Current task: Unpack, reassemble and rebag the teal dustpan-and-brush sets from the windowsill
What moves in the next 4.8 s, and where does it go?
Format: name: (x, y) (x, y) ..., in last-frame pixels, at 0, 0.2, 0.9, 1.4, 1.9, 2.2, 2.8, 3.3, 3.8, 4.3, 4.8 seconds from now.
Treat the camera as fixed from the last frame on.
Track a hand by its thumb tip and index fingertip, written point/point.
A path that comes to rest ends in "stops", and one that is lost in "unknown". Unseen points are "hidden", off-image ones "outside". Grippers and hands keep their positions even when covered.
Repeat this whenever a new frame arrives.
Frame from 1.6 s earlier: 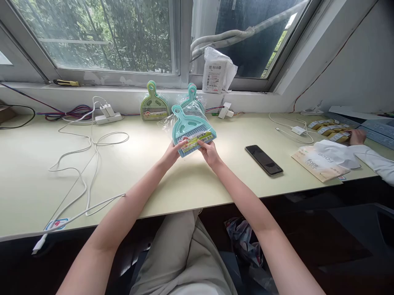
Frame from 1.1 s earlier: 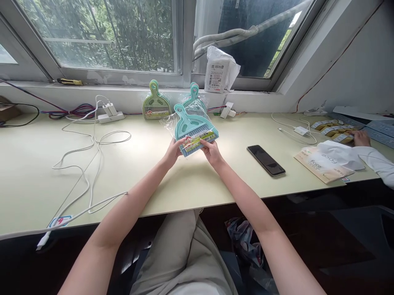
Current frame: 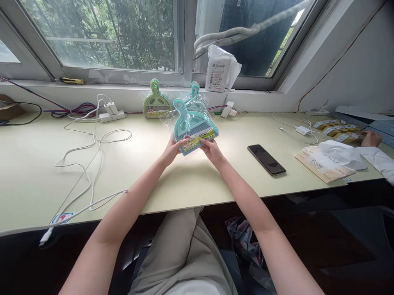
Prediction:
bagged teal dustpan-and-brush set: (194, 129) (194, 129) (195, 129) (194, 129) (182, 136) (193, 128) (196, 126) (195, 127) (178, 128) (183, 134) (185, 134)
left hand: (187, 141)/(182, 128) (187, 142)/(182, 128) (172, 130)/(185, 129) (160, 130)/(182, 126) (184, 141)/(191, 140) (167, 128)/(187, 128) (187, 141)/(185, 129) (188, 143)/(184, 129) (172, 140)/(171, 132) (173, 142)/(177, 139) (174, 142)/(176, 139)
right hand: (200, 139)/(200, 134) (200, 139)/(200, 133) (200, 139)/(201, 134) (199, 139)/(200, 134) (192, 145)/(191, 140) (198, 140)/(199, 133) (201, 138)/(201, 132) (202, 138)/(201, 132) (208, 139)/(206, 134) (205, 138)/(202, 137) (203, 138)/(202, 132)

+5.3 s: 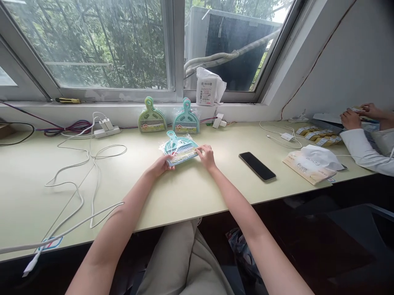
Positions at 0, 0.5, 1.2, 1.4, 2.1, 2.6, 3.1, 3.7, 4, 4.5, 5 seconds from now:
bagged teal dustpan-and-brush set: (182, 149) (182, 149) (186, 148) (186, 148) (187, 144) (181, 145) (185, 144) (177, 146) (160, 137) (147, 121) (145, 120)
left hand: (174, 157)/(176, 155) (178, 158)/(177, 154) (179, 160)/(177, 155) (180, 161)/(178, 154) (179, 154)/(177, 152) (170, 150)/(169, 151) (173, 156)/(172, 152) (165, 154)/(165, 149) (147, 148)/(138, 140) (135, 151)/(136, 145) (137, 156)/(138, 147)
right hand: (197, 149)/(195, 151) (198, 149)/(196, 149) (199, 146)/(198, 148) (199, 148)/(201, 141) (199, 150)/(200, 146) (190, 155)/(193, 144) (196, 152)/(195, 148) (195, 152)/(193, 152) (178, 144)/(176, 143) (166, 132)/(165, 130) (163, 129)/(165, 126)

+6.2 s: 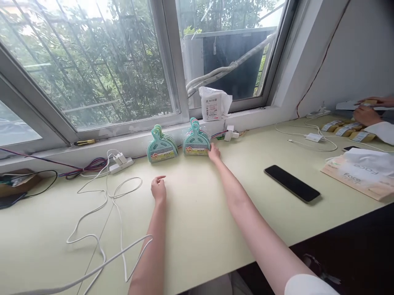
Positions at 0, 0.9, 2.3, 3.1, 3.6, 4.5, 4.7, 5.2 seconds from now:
teal dustpan: (197, 142) (197, 181) (207, 171) (204, 177) (193, 181) (208, 197) (206, 195) (188, 191)
teal hand brush: (197, 143) (196, 178) (206, 170) (203, 176) (193, 180) (208, 192) (231, 172) (230, 176)
colorful label card: (197, 151) (200, 190) (217, 177) (212, 182) (228, 160) (259, 158) stops
clear plastic bag: (197, 142) (198, 184) (159, 166) (129, 190) stops
left hand: (161, 181)/(165, 177) (186, 184)/(185, 182) (148, 183)/(152, 178) (197, 182)/(197, 179) (183, 177)/(183, 182) (201, 182)/(204, 188) (198, 183)/(198, 189) (165, 180)/(166, 179)
right hand: (206, 149)/(208, 147) (211, 182)/(209, 179) (220, 171)/(221, 165) (216, 175)/(215, 169) (235, 160)/(229, 163) (210, 181)/(210, 185) (221, 168)/(219, 175) (236, 166)/(234, 164)

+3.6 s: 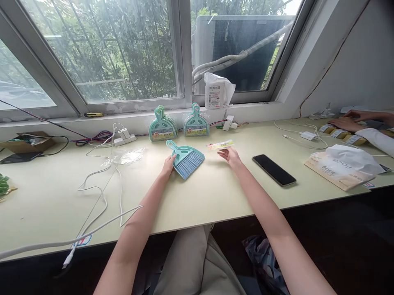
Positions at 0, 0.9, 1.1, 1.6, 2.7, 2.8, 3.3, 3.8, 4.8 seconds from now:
teal dustpan: (187, 160) (197, 173) (196, 171) (181, 167) (198, 168) (205, 174) (216, 172) stops
teal hand brush: (187, 159) (197, 169) (221, 154) (220, 161) (217, 157) (212, 162) (215, 170) stops
colorful label card: (220, 145) (249, 146) stops
left hand: (177, 154)/(177, 159) (192, 158)/(194, 165) (189, 159)/(189, 165) (161, 154)/(163, 155) (184, 164)/(181, 172) (193, 165)/(189, 174) (195, 170)/(197, 162) (191, 167)/(198, 164) (190, 168)/(197, 166)
right hand: (226, 145)/(221, 147) (200, 159)/(200, 164) (212, 148)/(209, 155) (227, 151)/(225, 150) (215, 155)/(216, 154) (210, 158)/(211, 157) (206, 167)/(207, 165) stops

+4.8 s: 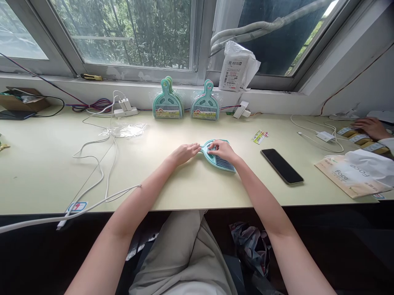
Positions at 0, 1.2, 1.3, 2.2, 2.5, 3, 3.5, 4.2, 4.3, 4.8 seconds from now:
teal dustpan: (218, 157) (217, 156) (216, 155) (206, 144) (193, 137) (186, 135) (188, 136) (189, 136) (190, 137) (199, 141)
teal hand brush: (218, 156) (216, 155) (216, 154) (207, 142) (193, 136) (186, 134) (188, 135) (190, 135) (191, 136) (199, 137)
colorful label card: (260, 137) (260, 137) (260, 137) (260, 137) (260, 137) (218, 143) (215, 147) (212, 154) (214, 153) (204, 146)
left hand: (193, 151)/(200, 150) (192, 148)/(199, 149) (191, 145)/(197, 147) (199, 145)/(200, 140) (186, 136)/(185, 132) (179, 134)/(178, 132) (181, 135)/(180, 133) (183, 135)/(182, 133) (185, 136)/(183, 134) (195, 140)/(194, 139)
right hand: (208, 152)/(209, 151) (208, 152)/(210, 150) (208, 151)/(210, 149) (224, 134)/(225, 131) (241, 141)/(248, 138) (232, 143)/(233, 141) (225, 144)/(222, 142) (219, 150)/(218, 147) (217, 147)/(219, 144) (209, 143)/(214, 143)

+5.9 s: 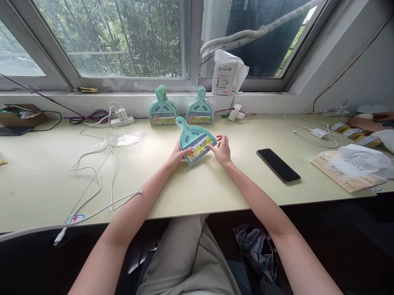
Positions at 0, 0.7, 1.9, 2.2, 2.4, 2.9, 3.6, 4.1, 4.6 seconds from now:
teal dustpan: (196, 143) (196, 140) (201, 141) (202, 142) (201, 142) (201, 146) (203, 144) (199, 146) (203, 137)
teal hand brush: (195, 140) (195, 138) (199, 138) (200, 138) (199, 139) (199, 144) (201, 142) (197, 143) (201, 133)
colorful label card: (200, 149) (200, 145) (204, 144) (205, 144) (204, 144) (204, 148) (206, 146) (202, 148) (206, 140)
clear plastic bag: (126, 139) (126, 139) (138, 142) (156, 143) (165, 141) (165, 138) (170, 130) (180, 130) (170, 121)
left hand: (192, 149)/(189, 141) (191, 146)/(187, 137) (155, 151)/(162, 150) (171, 152)/(177, 147) (175, 155)/(184, 154) (171, 149)/(174, 148) (167, 148)/(170, 135) (178, 149)/(182, 136) (174, 136)/(154, 127)
right hand: (208, 144)/(216, 138) (203, 145)/(204, 143) (206, 145)/(207, 143) (206, 146)/(208, 143) (206, 146)/(207, 143) (207, 149)/(207, 146) (208, 147)/(209, 145) (205, 149)/(205, 147) (208, 143)/(209, 140)

